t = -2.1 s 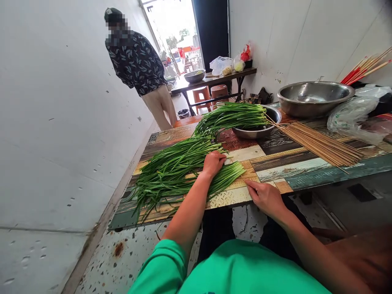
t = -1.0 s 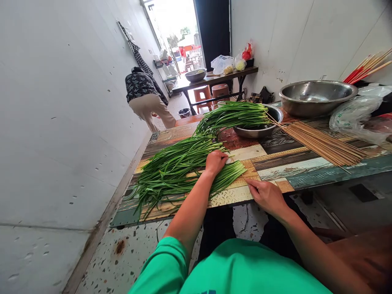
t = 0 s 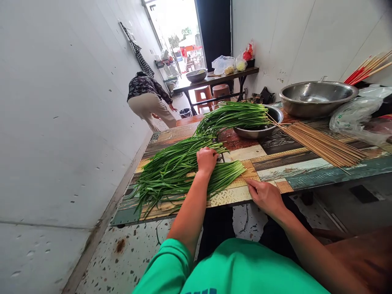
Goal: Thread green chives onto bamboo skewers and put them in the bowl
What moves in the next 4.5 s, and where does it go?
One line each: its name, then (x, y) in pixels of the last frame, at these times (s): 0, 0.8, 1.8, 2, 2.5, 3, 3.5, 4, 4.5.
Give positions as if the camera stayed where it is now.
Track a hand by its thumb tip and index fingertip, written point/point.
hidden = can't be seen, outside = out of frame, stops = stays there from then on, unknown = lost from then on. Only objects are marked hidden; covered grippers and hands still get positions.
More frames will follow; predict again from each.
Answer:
left hand: (217, 154)/(217, 154) (223, 158)/(226, 157) (226, 158)/(229, 157) (225, 158)/(228, 156) (225, 158)/(228, 156) (225, 158)/(228, 156) (225, 158)/(228, 156) (225, 159)/(228, 156) (227, 162)/(232, 161)

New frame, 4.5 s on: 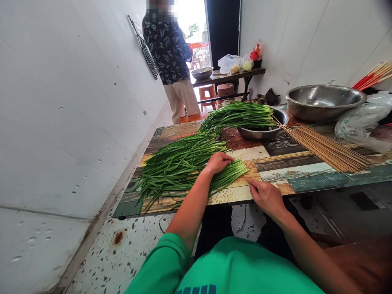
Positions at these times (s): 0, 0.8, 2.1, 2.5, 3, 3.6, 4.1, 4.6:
bamboo skewer threaded with green chives: (228, 175) (227, 174) (228, 174) (228, 174) (228, 175) (227, 173) (217, 166) (206, 134)
left hand: (229, 161)/(234, 161) (224, 156)/(225, 156) (227, 157)/(231, 156) (228, 157)/(232, 156) (228, 157)/(232, 156) (232, 157)/(234, 157) (223, 145)/(222, 142) (194, 140)/(203, 149)
right hand: (252, 185)/(246, 181) (252, 185)/(246, 181) (252, 185)/(247, 182) (252, 185)/(247, 184) (253, 185)/(247, 184) (253, 184)/(247, 178) (245, 169)/(239, 165) (241, 115)/(234, 119)

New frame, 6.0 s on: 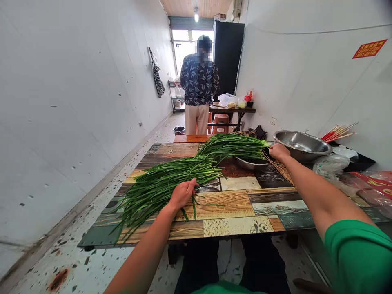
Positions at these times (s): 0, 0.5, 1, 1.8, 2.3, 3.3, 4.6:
bamboo skewer: hidden hidden hidden (299, 162) (276, 172) (248, 206) (244, 204)
left hand: (196, 179)/(199, 188) (198, 182)/(200, 189) (199, 183)/(199, 190) (200, 186)/(199, 192) (196, 189)/(196, 190) (166, 198)/(171, 198) (213, 185)/(214, 185)
right hand: (271, 150)/(270, 153) (269, 152)/(267, 155) (283, 156)/(284, 160) (301, 164)/(300, 166) (276, 176)/(271, 172) (245, 202)/(241, 197) (242, 204)/(239, 199)

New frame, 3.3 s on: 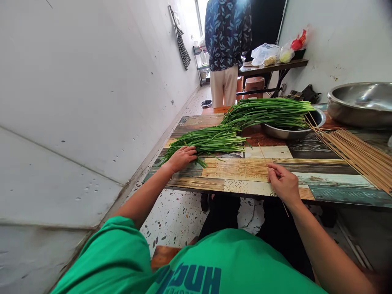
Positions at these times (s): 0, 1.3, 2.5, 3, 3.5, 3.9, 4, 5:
bamboo skewer: (272, 174) (268, 172) (261, 180) (261, 179) (258, 178) stops
small bunch of green chives: hidden (210, 159) (213, 159) (215, 158) (215, 159) (218, 160) (224, 162) (226, 164)
left hand: (194, 160)/(198, 161) (236, 152)/(238, 153) (240, 155)/(241, 158) (240, 156)/(241, 159) (240, 156)/(241, 160) (241, 157)/(243, 160) (244, 160)/(245, 163) (237, 152)/(239, 154)
right hand: (269, 169)/(265, 165) (266, 171)/(263, 167) (259, 179)/(253, 174) (259, 179)/(254, 174) (256, 177)/(252, 173) (254, 172)/(250, 169) (252, 168)/(249, 166) (253, 172)/(248, 168)

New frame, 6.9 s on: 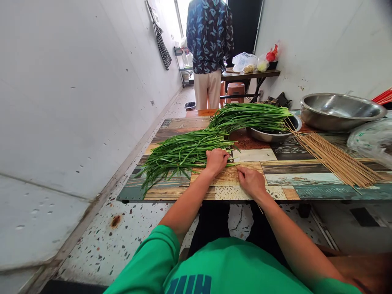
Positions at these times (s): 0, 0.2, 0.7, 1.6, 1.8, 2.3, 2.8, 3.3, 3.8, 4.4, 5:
left hand: (228, 155)/(229, 158) (230, 159)/(232, 162) (213, 151)/(216, 149) (227, 159)/(230, 157) (226, 158)/(229, 157) (225, 159)/(230, 157) (226, 158)/(230, 157) (226, 158)/(231, 157) stops
right hand: (240, 172)/(237, 170) (241, 172)/(237, 170) (241, 173)/(238, 168) (244, 178)/(240, 174) stops

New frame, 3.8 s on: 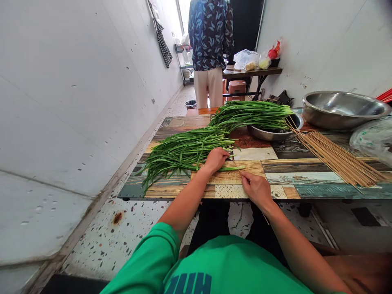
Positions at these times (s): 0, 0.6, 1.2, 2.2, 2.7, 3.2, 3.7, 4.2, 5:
left hand: (226, 156)/(231, 156) (227, 157)/(231, 156) (229, 157)/(232, 156) (229, 159)/(232, 160) (217, 149)/(219, 148) (224, 152)/(224, 151) (228, 157)/(230, 156) (224, 159)/(226, 158) (226, 156)/(229, 157)

